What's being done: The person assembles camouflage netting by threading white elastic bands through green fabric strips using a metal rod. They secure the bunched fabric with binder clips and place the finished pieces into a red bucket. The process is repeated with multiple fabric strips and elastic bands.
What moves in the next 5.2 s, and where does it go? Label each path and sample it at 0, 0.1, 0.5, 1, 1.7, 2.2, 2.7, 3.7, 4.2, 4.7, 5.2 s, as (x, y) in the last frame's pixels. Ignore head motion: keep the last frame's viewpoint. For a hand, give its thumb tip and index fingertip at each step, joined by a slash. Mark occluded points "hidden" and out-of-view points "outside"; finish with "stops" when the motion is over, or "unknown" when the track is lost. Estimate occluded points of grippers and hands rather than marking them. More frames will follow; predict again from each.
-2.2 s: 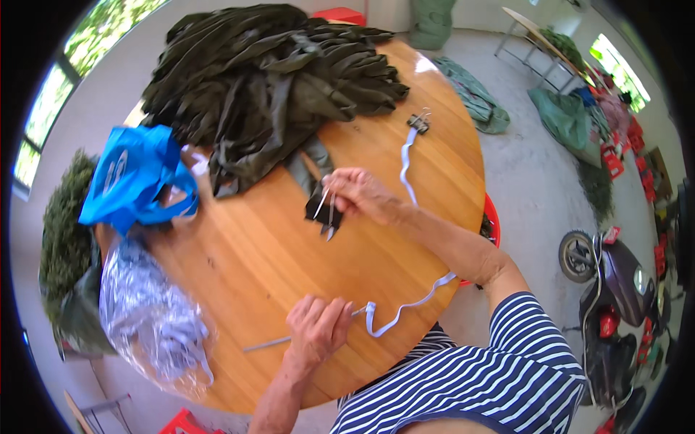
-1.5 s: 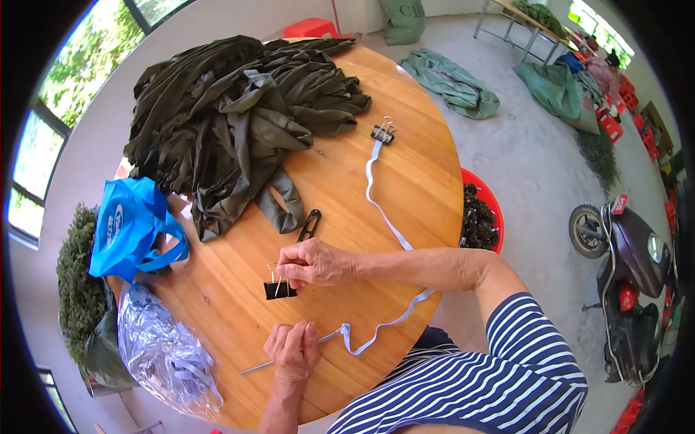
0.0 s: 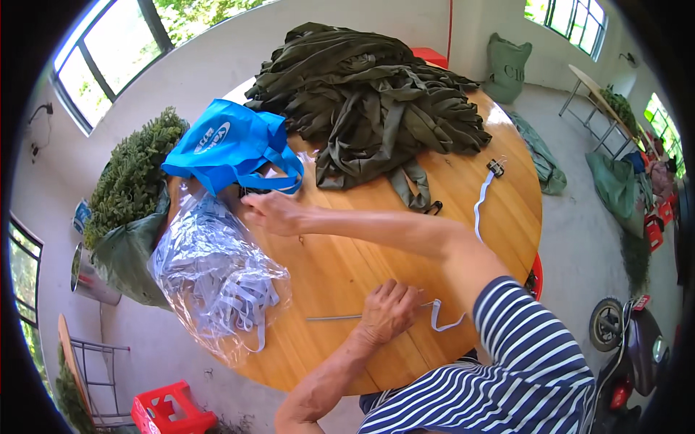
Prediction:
thin metal rod: (362, 316) (367, 315) (371, 314) (369, 319) (388, 319) (367, 243) (362, 243) (380, 257) (383, 261) (382, 265) (392, 261)
white elastic band with clipped end: (479, 237) (479, 237) (479, 237) (479, 237) (501, 268) (506, 267) (502, 271) (504, 275) (505, 277) stops
green fabric strip loop: hidden hidden (396, 132) (374, 295) (355, 276) (362, 272) (370, 283) (379, 285) (379, 288) (378, 297) (385, 299)
left hand: (414, 299)/(412, 295) (417, 292)/(411, 296) (416, 288)/(408, 291) (355, 252)/(367, 255) (294, 248)/(303, 245) (308, 244)/(335, 239) (338, 268)/(360, 248) (381, 301)/(342, 271) (368, 311)/(359, 296) (389, 312)/(391, 313) (393, 311)/(393, 315)
right hand: (252, 212)/(254, 210) (313, 220)/(314, 217) (372, 170)/(373, 164) (407, 312)/(406, 305) (414, 315)/(413, 307) (388, 279)/(392, 274) (373, 280)/(374, 277) (404, 297)/(411, 302) (407, 299)/(406, 304) (405, 306)/(407, 302) (406, 308)/(405, 307)

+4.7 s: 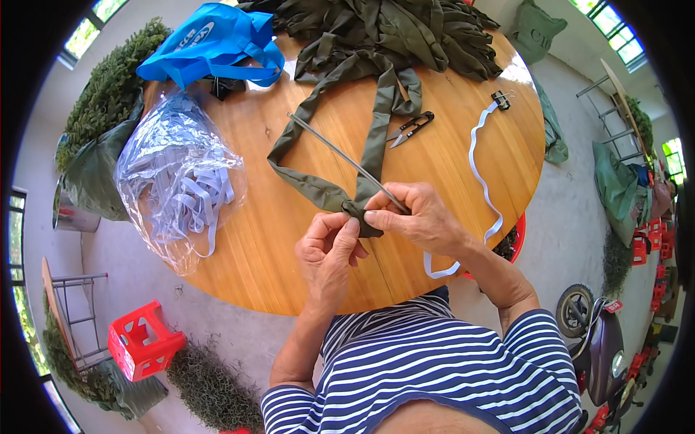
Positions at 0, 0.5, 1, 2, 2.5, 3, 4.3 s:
thin metal rod: (350, 162) (363, 160) (348, 150) (359, 148) (358, 157) (337, 180) (348, 169)
green fabric strip loop: (341, 201) (350, 205) (353, 202) (357, 203) (354, 208) (334, 209) (342, 217)
left hand: (351, 221)/(354, 222) (357, 221)/(356, 227) (382, 233)/(379, 240) (356, 220)/(361, 225) (338, 207)/(351, 220) (280, 185)/(301, 191) (354, 238)/(345, 210)
right hand: (371, 216)/(375, 212) (373, 219)/(372, 219) (364, 191)/(366, 196) (372, 199)/(375, 208) (369, 205)/(369, 210) (360, 233)/(375, 225) (372, 223)/(369, 228)

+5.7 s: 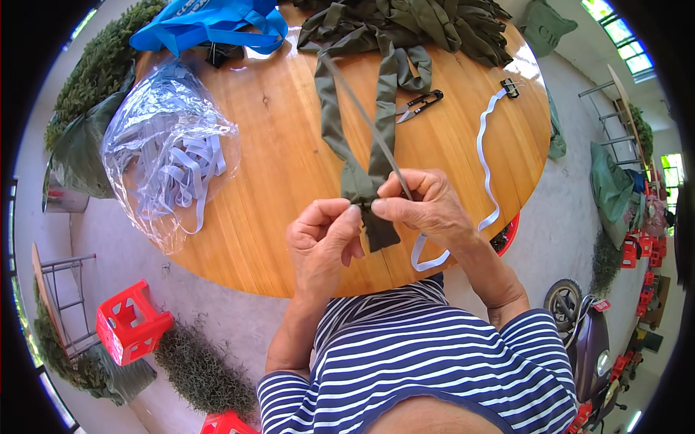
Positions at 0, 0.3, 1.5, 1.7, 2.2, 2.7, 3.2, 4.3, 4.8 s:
thin metal rod: (374, 130) (374, 152) (391, 227) (392, 228) (395, 229) hidden hidden (375, 225) hidden
white elastic band with clipped end: (494, 203) (487, 191) (494, 198) (496, 199) (497, 198) (493, 187) (492, 192) (502, 200) (503, 203)
green fabric strip loop: (361, 190) (346, 189) (345, 194) (374, 203) (350, 204) (382, 162) (384, 157) (349, 180) (345, 196)
left hand: (354, 210)/(355, 211) (328, 194)/(332, 194) (353, 222)/(347, 218) (389, 242)/(387, 237) (322, 188)/(331, 190) (398, 186)/(409, 192) (388, 157)/(400, 167) (368, 203)/(381, 212) (329, 179)/(344, 178)
right hand: (377, 204)/(381, 201) (409, 211)/(392, 203) (422, 248)/(397, 223) (405, 228)/(388, 199) (413, 236)/(398, 198) (431, 204)/(423, 175) (432, 202)/(424, 180) (395, 222)/(389, 185) (394, 234)/(380, 199)

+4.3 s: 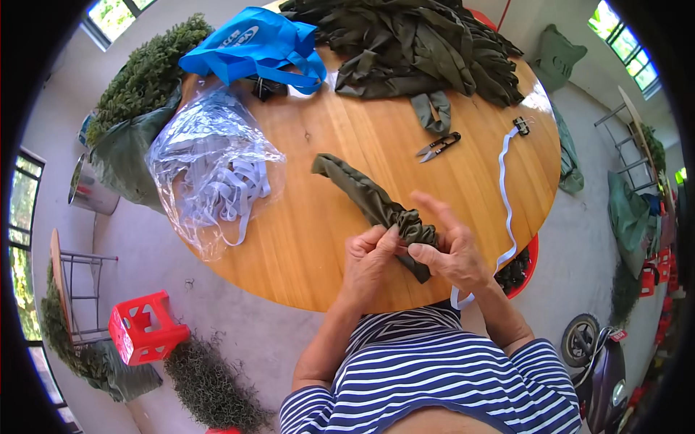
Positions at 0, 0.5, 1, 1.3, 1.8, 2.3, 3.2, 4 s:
white elastic band with clipped end: (509, 226) (511, 229) (508, 223) (507, 226) (486, 204) (488, 199) (489, 197) (485, 188)
green fabric strip loop: (380, 208) (376, 222) (343, 212) (355, 213) (347, 213) (349, 206) (375, 217) (361, 225)
left hand: (395, 229)/(406, 238) (363, 206)/(376, 207) (314, 188)/(329, 184) (326, 185)/(340, 185) (266, 186)/(282, 182) (310, 187)/(324, 183) (382, 222)/(395, 221) (299, 200)/(313, 202)
right hand: (417, 245)/(414, 214) (417, 255)/(405, 227) (428, 254)/(426, 259) (426, 251)/(419, 246) (459, 244)/(452, 229) (404, 248)/(395, 213) (402, 234)/(396, 215) (421, 268)/(413, 239)

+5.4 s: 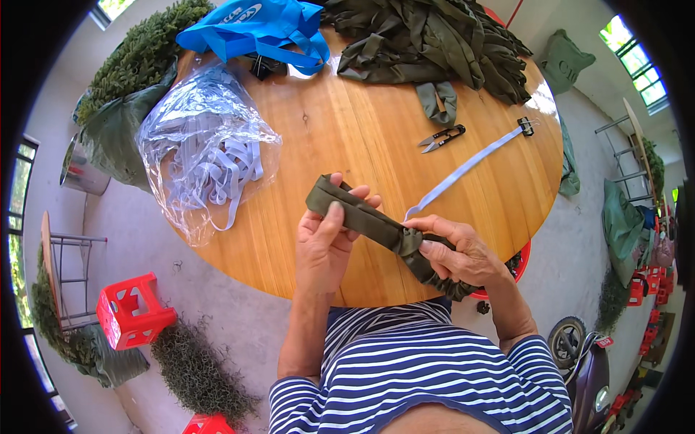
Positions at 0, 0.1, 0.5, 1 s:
white elastic band with clipped end: (456, 176) (462, 175) (452, 166) (432, 165)
left hand: (351, 207)/(351, 179) (363, 212)/(364, 189) (385, 223)/(388, 204) (343, 207)/(343, 180)
right hand: (423, 245)/(406, 230) (420, 247)/(406, 229) (409, 245)/(409, 208) (430, 263)/(409, 232)

